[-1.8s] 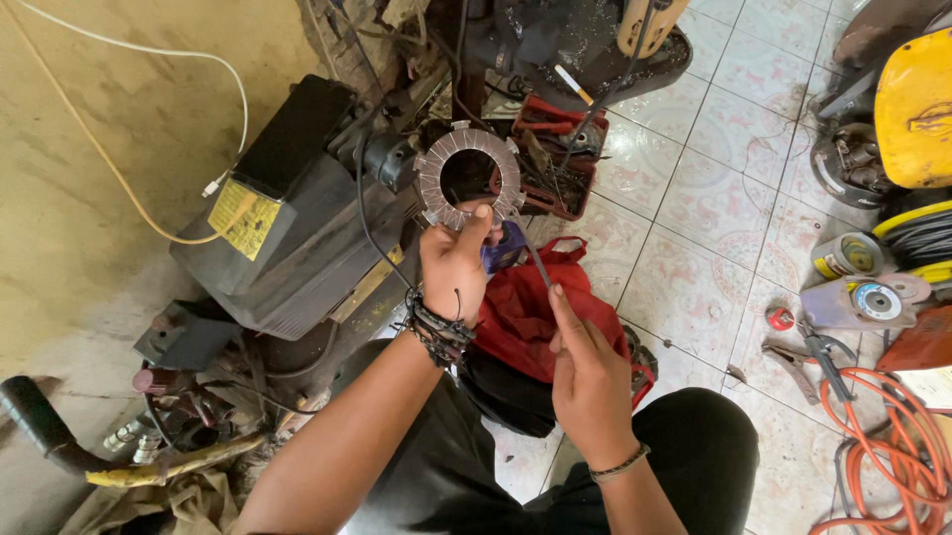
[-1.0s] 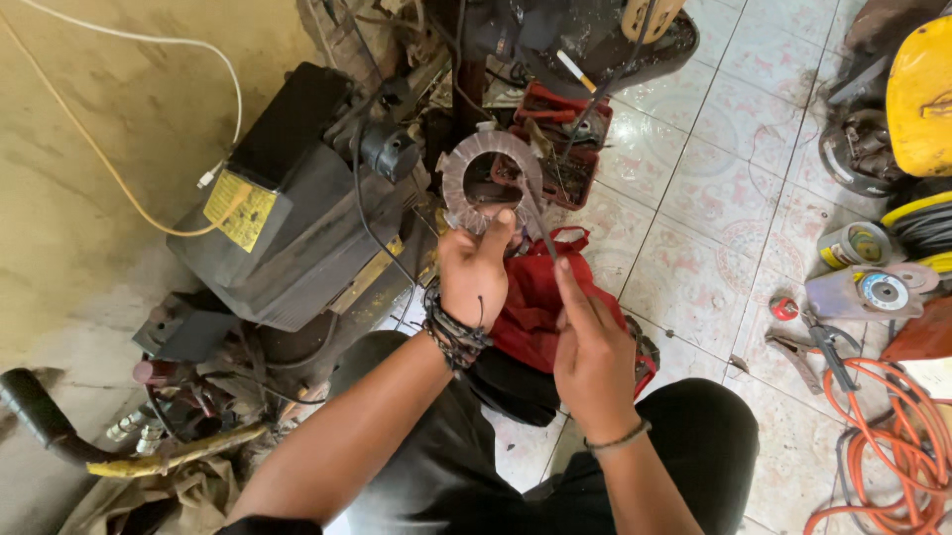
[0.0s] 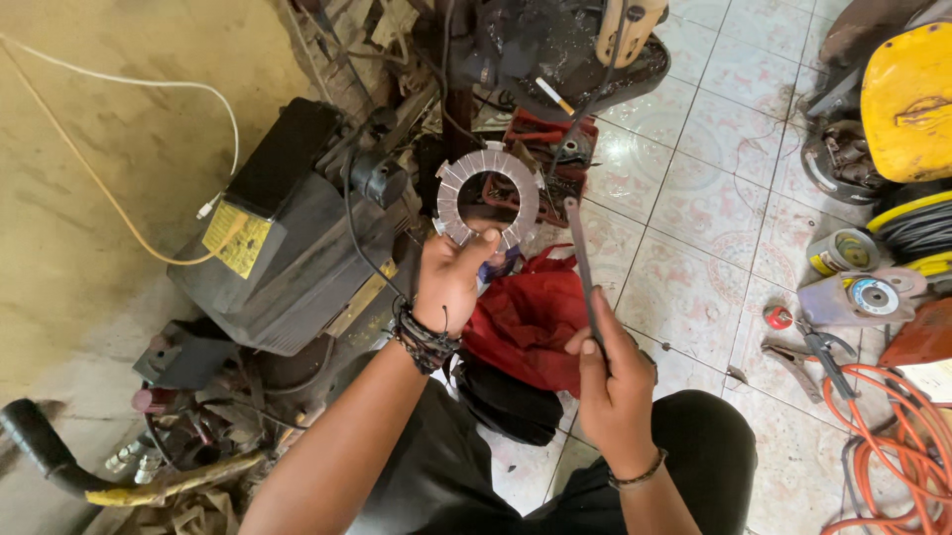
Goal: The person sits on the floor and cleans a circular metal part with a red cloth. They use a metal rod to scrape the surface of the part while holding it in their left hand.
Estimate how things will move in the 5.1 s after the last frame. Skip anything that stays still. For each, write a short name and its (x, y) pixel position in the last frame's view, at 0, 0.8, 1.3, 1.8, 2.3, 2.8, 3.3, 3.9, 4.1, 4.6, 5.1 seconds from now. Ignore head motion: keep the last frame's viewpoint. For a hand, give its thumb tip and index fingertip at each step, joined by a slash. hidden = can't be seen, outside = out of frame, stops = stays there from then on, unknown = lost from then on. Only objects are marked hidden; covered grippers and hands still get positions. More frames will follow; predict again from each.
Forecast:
ring-shaped metal clutch plate: (488, 199) (574, 274) (569, 288) (518, 254) (558, 263) (531, 250) (573, 276) (560, 300) (570, 286) (520, 242) (495, 214)
thin metal hacksaw blade: (591, 302) (610, 295) (609, 311) (565, 317) (595, 325) (647, 338) (618, 304) (611, 327) (620, 320) (608, 290) (566, 264)
left hand: (497, 233)/(466, 271) (566, 305)/(553, 318) (575, 318)/(578, 324) (511, 292)/(515, 300) (546, 295)/(553, 300) (531, 284)/(534, 291) (577, 307)/(576, 312) (575, 318)/(576, 315) (589, 309)/(583, 304) (536, 266)/(534, 270) (510, 237)/(517, 257)
right hand: (589, 343)/(601, 297) (600, 301)/(633, 267) (595, 321)/(626, 286) (591, 351)/(567, 318) (622, 365)/(594, 326) (656, 366)/(649, 322) (604, 313)/(635, 273) (601, 329)/(616, 281) (612, 319)/(626, 272) (603, 315)/(616, 266) (584, 295)/(569, 259)

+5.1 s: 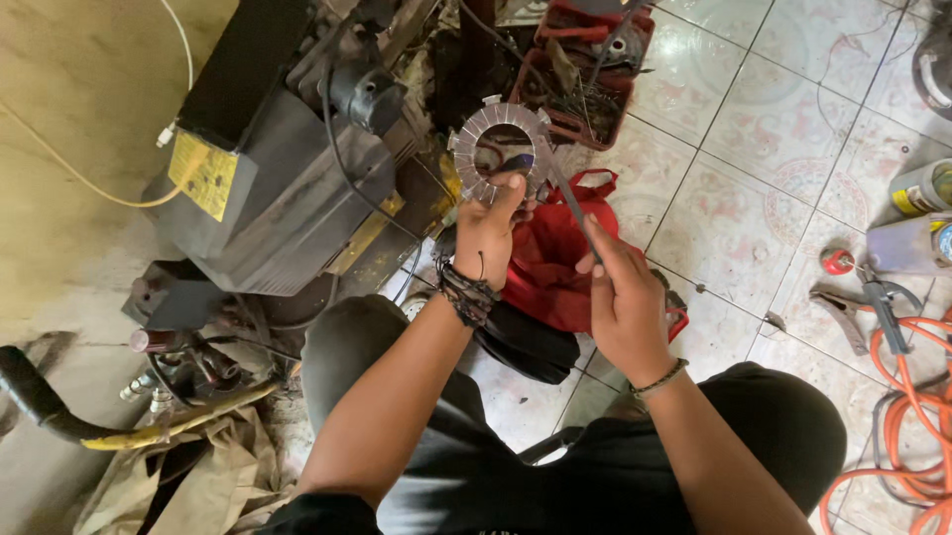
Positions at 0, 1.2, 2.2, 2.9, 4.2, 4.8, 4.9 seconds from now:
ring-shaped metal clutch plate: (503, 152) (524, 188) (510, 185) (484, 163) (482, 170) (583, 229) (592, 236)
thin metal hacksaw blade: (583, 224) (576, 228) (571, 232) (578, 242) (573, 247) (659, 241) (653, 245)
left hand: (520, 182)/(528, 205) (526, 209)/(533, 232) (527, 205)/(535, 228) (491, 179)/(512, 213) (499, 198)/(507, 213) (585, 251)/(583, 264) (591, 260)/(589, 266)
right hand: (602, 264)/(588, 219) (601, 281)/(575, 230) (600, 285)/(571, 233) (615, 295)/(580, 246) (612, 301)/(578, 252) (644, 266)/(683, 218) (635, 270)/(674, 223)

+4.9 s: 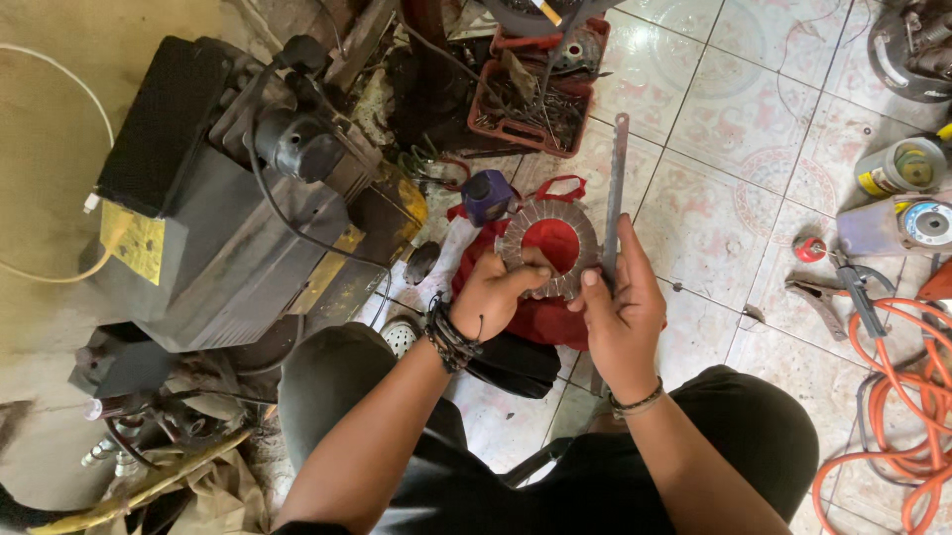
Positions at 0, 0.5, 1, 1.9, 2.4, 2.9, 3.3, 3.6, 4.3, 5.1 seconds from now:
ring-shaped metal clutch plate: (550, 245) (565, 234) (493, 177) (456, 163) (430, 159) (538, 212) (528, 218) (471, 186) (439, 181) (432, 177)
thin metal hacksaw blade: (610, 250) (616, 253) (547, 252) (554, 255) (572, 256) (604, 234) (596, 234) (568, 247) (527, 247) (528, 254)
left hand: (553, 269)/(552, 275) (561, 267)/(563, 280) (485, 216)/(490, 241) (457, 200)/(463, 236) (442, 193)/(453, 216) (554, 254)/(555, 267) (543, 247)/(549, 254) (487, 223)/(500, 243) (471, 205)/(486, 226) (462, 210)/(476, 229)
right hand: (594, 277)/(628, 226) (602, 273)/(640, 228) (588, 295)/(553, 257) (606, 296)/(559, 261) (621, 293)/(573, 262) (586, 253)/(621, 208) (585, 257)/(611, 207) (582, 273)/(573, 229) (559, 293)/(528, 245) (566, 302)/(531, 258)

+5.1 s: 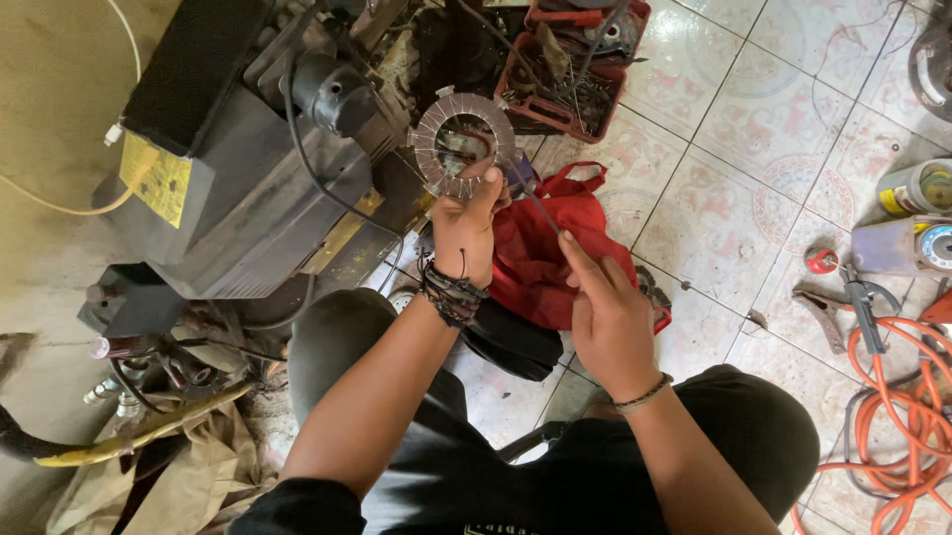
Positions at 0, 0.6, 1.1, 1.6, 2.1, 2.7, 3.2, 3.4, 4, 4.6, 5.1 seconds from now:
ring-shaped metal clutch plate: (464, 144) (490, 166) (488, 168) (479, 136) (528, 173) (593, 233) (595, 216) stops
thin metal hacksaw blade: (559, 233) (557, 225) (547, 223) (610, 235) (611, 242) (656, 248) (653, 242) (659, 239) (649, 241) stops
left hand: (493, 182)/(503, 203) (516, 196)/(524, 227) (513, 196)/(520, 226) (503, 176)/(507, 174) (542, 213)/(553, 198) (582, 254)/(586, 263) (573, 252)/(574, 267) (574, 255)/(577, 270) (566, 249)/(569, 250) stops
right hand: (592, 286)/(563, 238) (587, 276)/(558, 229) (575, 276)/(549, 228) (622, 267)/(614, 217) (609, 271)/(616, 223) (645, 263)/(683, 215) (636, 255)/(677, 205) (641, 257)/(685, 205) (635, 257)/(676, 207) stops

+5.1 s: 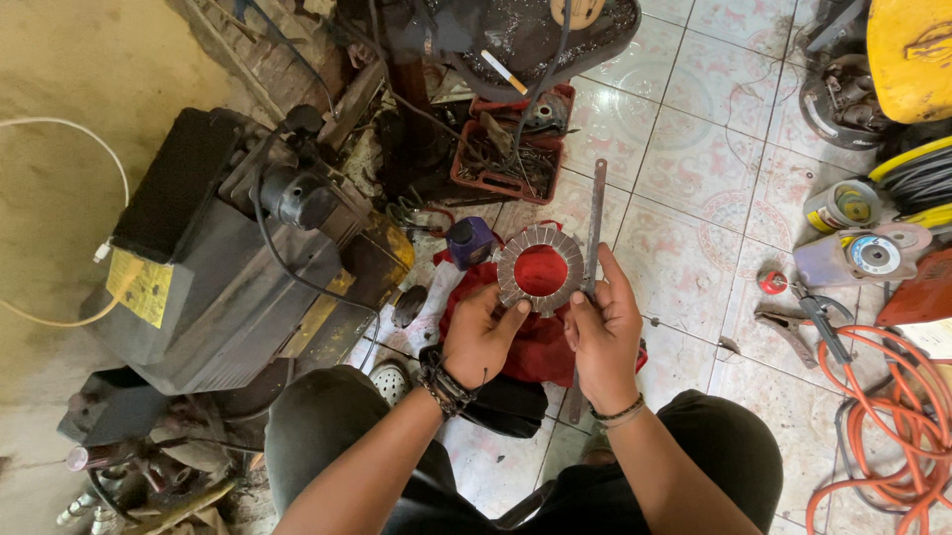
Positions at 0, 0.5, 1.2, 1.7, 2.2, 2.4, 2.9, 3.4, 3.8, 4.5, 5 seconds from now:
ring-shaped metal clutch plate: (540, 269) (537, 271) (538, 272) (540, 272) (537, 274) (536, 276) (536, 274) (536, 274) (535, 275) (551, 271) (579, 260)
thin metal hacksaw blade: (589, 284) (584, 284) (587, 285) (584, 285) (578, 286) (574, 288) (574, 289) (574, 286) (575, 288) (588, 290) (612, 295)
left hand: (522, 305)/(524, 304) (533, 305)/(531, 298) (532, 313)/(527, 304) (530, 313)/(527, 303) (529, 306)/(527, 294) (527, 306)/(527, 292) (525, 308)/(522, 293) (527, 304)/(523, 289) (527, 304)/(523, 290) (543, 303)/(540, 274) (555, 292)/(547, 277)
right hand: (579, 300)/(604, 253) (575, 303)/(598, 255) (575, 302)/(599, 256) (572, 303)/(595, 256) (569, 308)/(587, 262) (567, 310)/(585, 261) (567, 308)/(583, 261) (569, 310)/(585, 261) (567, 312)/(582, 261) (577, 310)/(594, 265) (602, 300)/(621, 258)

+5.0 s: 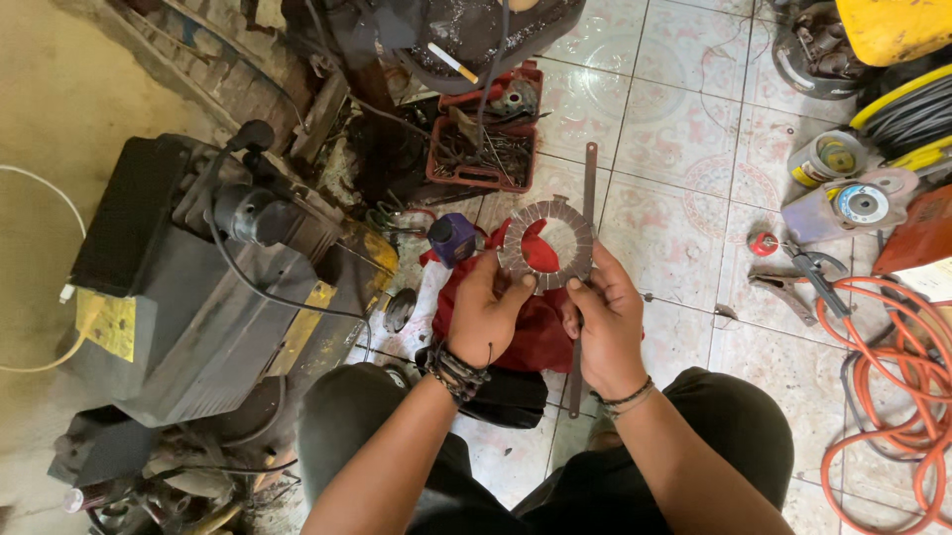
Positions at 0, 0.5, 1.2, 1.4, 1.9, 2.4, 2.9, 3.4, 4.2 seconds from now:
ring-shaped metal clutch plate: (547, 245) (537, 247) (453, 199) (453, 201) (459, 208) (454, 211) (456, 213) (455, 213) (437, 206)
thin metal hacksaw blade: (583, 276) (577, 275) (503, 273) (496, 275) stops
left hand: (528, 280)/(520, 266) (525, 289)/(526, 305) (454, 248)/(459, 270) (452, 252)/(456, 270) (454, 256)/(460, 267) (456, 256)/(434, 289) (458, 258)/(439, 292) (458, 256)/(440, 292) (444, 250)/(430, 285)
right hand: (573, 283)/(589, 238) (569, 284)/(581, 238) (543, 317)/(508, 276) (537, 322)/(502, 282) (537, 324)/(498, 282) (534, 330)/(499, 287) (530, 330)/(498, 284) (524, 330)/(495, 285) (533, 328)/(503, 283)

